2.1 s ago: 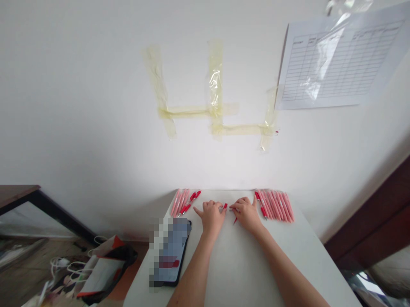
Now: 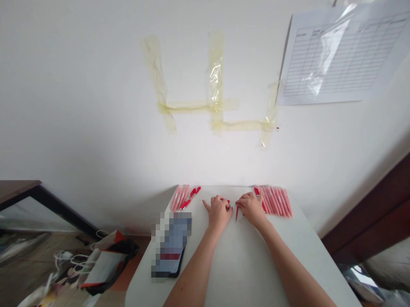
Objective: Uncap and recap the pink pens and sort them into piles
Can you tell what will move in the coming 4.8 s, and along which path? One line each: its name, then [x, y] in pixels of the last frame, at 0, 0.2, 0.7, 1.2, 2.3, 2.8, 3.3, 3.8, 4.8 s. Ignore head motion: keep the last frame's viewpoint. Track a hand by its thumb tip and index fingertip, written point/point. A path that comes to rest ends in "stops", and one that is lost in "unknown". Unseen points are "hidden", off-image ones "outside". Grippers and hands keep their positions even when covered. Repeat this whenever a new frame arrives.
red and clear pen cap: hidden hidden hidden [247, 210] [249, 201] [249, 202] [246, 199] [248, 201] [255, 199]
left hand: [230, 208]/[229, 210] [231, 208]/[229, 210] [230, 208]/[230, 210] [231, 208]/[229, 209] [243, 214]/[245, 209] [243, 215]/[243, 213] [243, 215]/[242, 213] [242, 214]/[242, 213] [239, 213]/[241, 212]
right hand: [239, 203]/[235, 205] [237, 202]/[235, 203] [239, 202]/[235, 201] [260, 209]/[249, 207] [254, 199]/[249, 198] [253, 198]/[249, 196] [250, 197]/[246, 193] [250, 199]/[245, 194] [260, 196]/[257, 196]

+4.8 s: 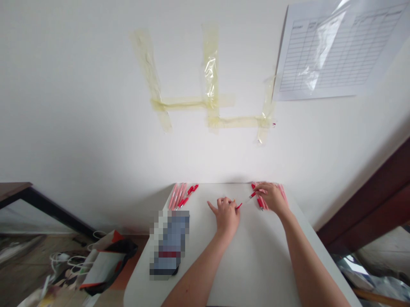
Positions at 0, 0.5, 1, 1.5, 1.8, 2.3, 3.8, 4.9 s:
red and clear pen cap: [252, 195] [250, 197] [250, 198] [250, 199] [251, 196] [250, 202] [245, 203] [246, 202]
left hand: [237, 210]/[238, 208] [238, 210]/[238, 210] [239, 210]/[238, 209] [239, 210]/[238, 209] [238, 209]/[238, 208] [236, 207]/[236, 207] [237, 207]/[237, 207] [226, 207]/[226, 206]
right hand: [258, 192]/[254, 192] [254, 193]/[252, 193] [259, 196]/[251, 196] [257, 197]/[251, 199] [258, 194]/[252, 196] [255, 198]/[249, 203] [245, 203]/[240, 207] [249, 199]/[242, 200]

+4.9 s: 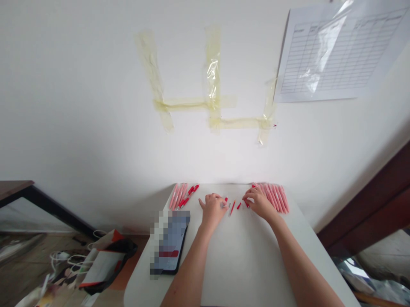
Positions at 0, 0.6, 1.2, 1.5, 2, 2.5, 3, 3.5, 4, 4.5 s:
thin red ink refill: [232, 208] [232, 208] [232, 208] [231, 206] [239, 194] [237, 195] [235, 197] [236, 197] [241, 193] [241, 193]
left hand: [227, 207]/[226, 207] [230, 208]/[229, 207] [228, 205]/[229, 206] [226, 201]/[227, 201] [225, 200]/[226, 199] [226, 200]/[227, 200] [226, 200]/[228, 200] [226, 201]/[227, 198] [224, 203]/[224, 203] [223, 201]/[224, 200]
right hand: [249, 200]/[243, 200] [241, 198]/[234, 198] [237, 200]/[234, 202] [238, 198]/[235, 201] [251, 193]/[245, 192] [251, 193]/[245, 193] [246, 195]/[240, 194] [248, 195]/[242, 196] [251, 193]/[247, 193] [252, 193]/[247, 193]

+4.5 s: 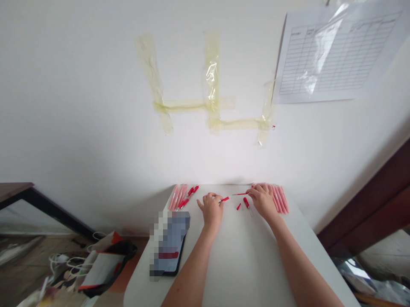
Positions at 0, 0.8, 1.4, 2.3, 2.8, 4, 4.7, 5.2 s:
clear pen barrel with red grip: [222, 200] [226, 201] [227, 201] [224, 202] [225, 200] [230, 206] stops
thin red ink refill: [240, 194] [236, 198] [235, 199] [226, 196] [229, 196] [236, 205] stops
left hand: [222, 202]/[223, 201] [227, 203]/[228, 201] [229, 204]/[230, 203] [222, 205]/[222, 205] [233, 209]/[233, 204] stops
right hand: [251, 194]/[247, 194] [244, 195]/[240, 195] [242, 196]/[237, 195] [245, 204]/[244, 204] [246, 206]/[241, 208] [246, 201]/[243, 201] [245, 201]/[242, 202] [242, 202]/[239, 203]

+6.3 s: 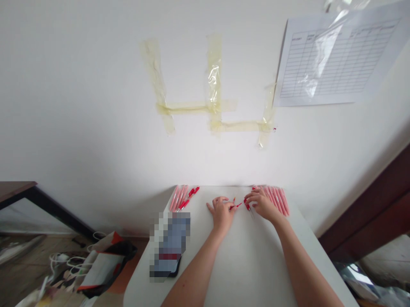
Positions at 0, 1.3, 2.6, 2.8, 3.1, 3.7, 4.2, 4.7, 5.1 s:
clear pen barrel with red grip: [231, 207] [231, 207] [231, 205] [231, 206] [232, 207] [223, 200] stops
thin red ink refill: [238, 206] [237, 204] [234, 200] [234, 200] [234, 200] [231, 196] [231, 197] [234, 198] [234, 199]
red and clear pen cap: [247, 205] [250, 197] [246, 192] [247, 195] [248, 194] [253, 191] [251, 193] [246, 195] [243, 197]
left hand: [235, 208]/[235, 208] [234, 208]/[235, 207] [234, 208]/[234, 206] [232, 208]/[234, 206] [232, 209]/[232, 205] [223, 203]/[225, 200] stops
right hand: [256, 205]/[246, 206] [254, 196]/[250, 196] [249, 196]/[246, 194] [250, 195]/[248, 193] [250, 195]/[248, 194] [256, 193]/[252, 190] [255, 194]/[251, 192] [248, 196]/[244, 195] [245, 197]/[241, 196]

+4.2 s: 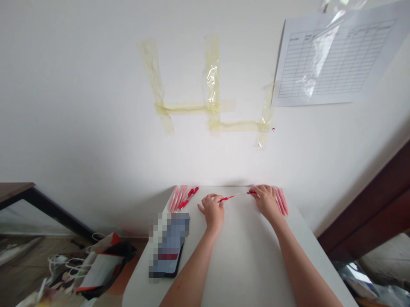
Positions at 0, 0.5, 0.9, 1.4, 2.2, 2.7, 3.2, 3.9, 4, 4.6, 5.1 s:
red and clear pen cap: [250, 193] [245, 195] [242, 197] [243, 198] [242, 198] [242, 198] [243, 198] [243, 197] [243, 198] [244, 201] [242, 197]
right hand: [254, 194]/[250, 192] [247, 196]/[243, 195] [244, 197]/[240, 196] [243, 197]/[242, 197] [242, 197]/[242, 201] [243, 196]/[243, 201] [242, 198]/[243, 200] [242, 198]/[244, 196] [243, 197]/[244, 199] [245, 195]/[245, 200] [244, 196]/[243, 195]

